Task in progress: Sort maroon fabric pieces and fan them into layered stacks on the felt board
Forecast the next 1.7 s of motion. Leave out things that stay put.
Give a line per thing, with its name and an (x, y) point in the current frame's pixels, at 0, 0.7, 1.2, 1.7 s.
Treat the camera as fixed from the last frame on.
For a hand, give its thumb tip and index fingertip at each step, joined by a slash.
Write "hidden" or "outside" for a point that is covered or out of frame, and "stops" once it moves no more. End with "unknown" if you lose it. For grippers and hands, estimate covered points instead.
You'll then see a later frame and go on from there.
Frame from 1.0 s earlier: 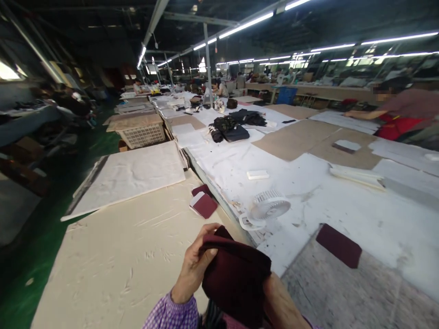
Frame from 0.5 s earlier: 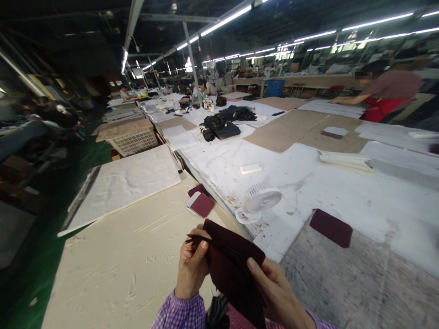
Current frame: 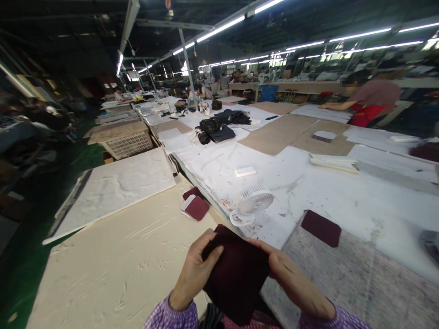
stack of maroon fabric pieces: (235, 272) (257, 242) (266, 243) (256, 234)
right hand: (264, 254)/(240, 244) (288, 249)/(269, 233) (293, 246)/(297, 221) (291, 236)/(291, 239)

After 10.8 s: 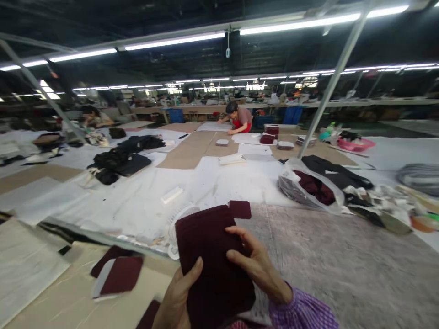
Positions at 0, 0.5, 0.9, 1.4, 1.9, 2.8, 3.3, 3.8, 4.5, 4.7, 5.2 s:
stack of maroon fabric pieces: (213, 263) (202, 274) (170, 281) (113, 320) outside outside outside outside outside outside outside
left hand: (200, 261)/(201, 244) (189, 263)/(195, 242) (154, 274)/(164, 254) outside/(100, 298) outside outside outside outside outside outside outside
right hand: (221, 253)/(220, 232) (221, 252)/(218, 238) (183, 257)/(182, 252) (123, 290)/(132, 275) (96, 317)/(101, 291) outside outside outside/(92, 313) (88, 327)/(93, 299) outside/(89, 319) outside/(96, 313)

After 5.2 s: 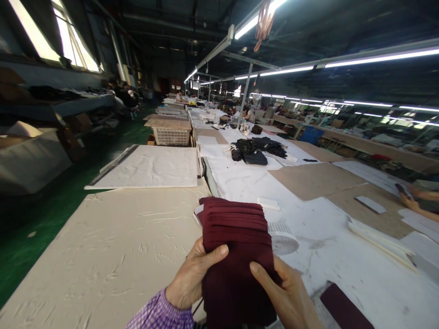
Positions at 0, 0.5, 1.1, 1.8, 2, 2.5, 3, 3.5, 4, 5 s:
stack of maroon fabric pieces: (237, 261) (235, 261) (236, 258) (237, 263) (234, 264) (233, 260) (248, 283) (290, 326) (283, 310) (283, 311)
left hand: (230, 248)/(231, 237) (231, 253)/(233, 243) (229, 250)/(230, 238) (232, 259)/(235, 245) (229, 259)/(233, 246) (230, 247)/(228, 241) (233, 246)/(238, 245) (286, 301)/(285, 299) (275, 291)/(280, 293) (272, 291)/(277, 290)
right hand: (252, 260)/(245, 250) (256, 253)/(258, 236) (248, 254)/(245, 243) (254, 253)/(257, 236) (254, 257)/(255, 241) (259, 273)/(245, 265) (272, 301)/(259, 277) outside outside (358, 314)/(360, 314)

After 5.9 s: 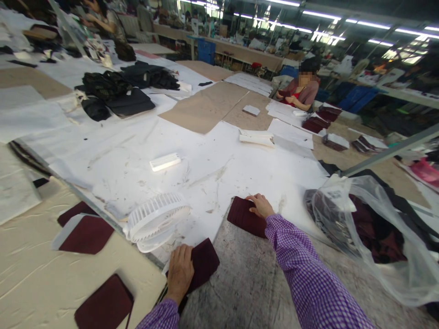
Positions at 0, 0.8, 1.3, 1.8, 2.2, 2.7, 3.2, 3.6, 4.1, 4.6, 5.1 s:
right hand: (252, 210)/(247, 199) (252, 208)/(254, 205) (253, 207)/(254, 206) (255, 207)/(251, 199) (254, 209)/(248, 204) (253, 206)/(253, 203) (252, 205)/(253, 203) (255, 207)/(252, 200) (235, 213)/(236, 201) (244, 211)/(246, 200) (256, 233)/(268, 224)

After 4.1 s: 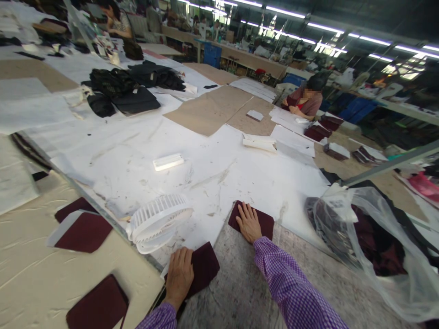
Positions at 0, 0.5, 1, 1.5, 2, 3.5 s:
stack of maroon fabric pieces: (200, 268) (200, 268) (197, 271) outside hidden hidden
left hand: (187, 260)/(192, 253) (187, 259)/(192, 253) (188, 262)/(194, 255) outside/(121, 298) unknown
right hand: (237, 217)/(238, 205) (246, 215)/(248, 205) (257, 239)/(269, 230) outside/(219, 271) unknown

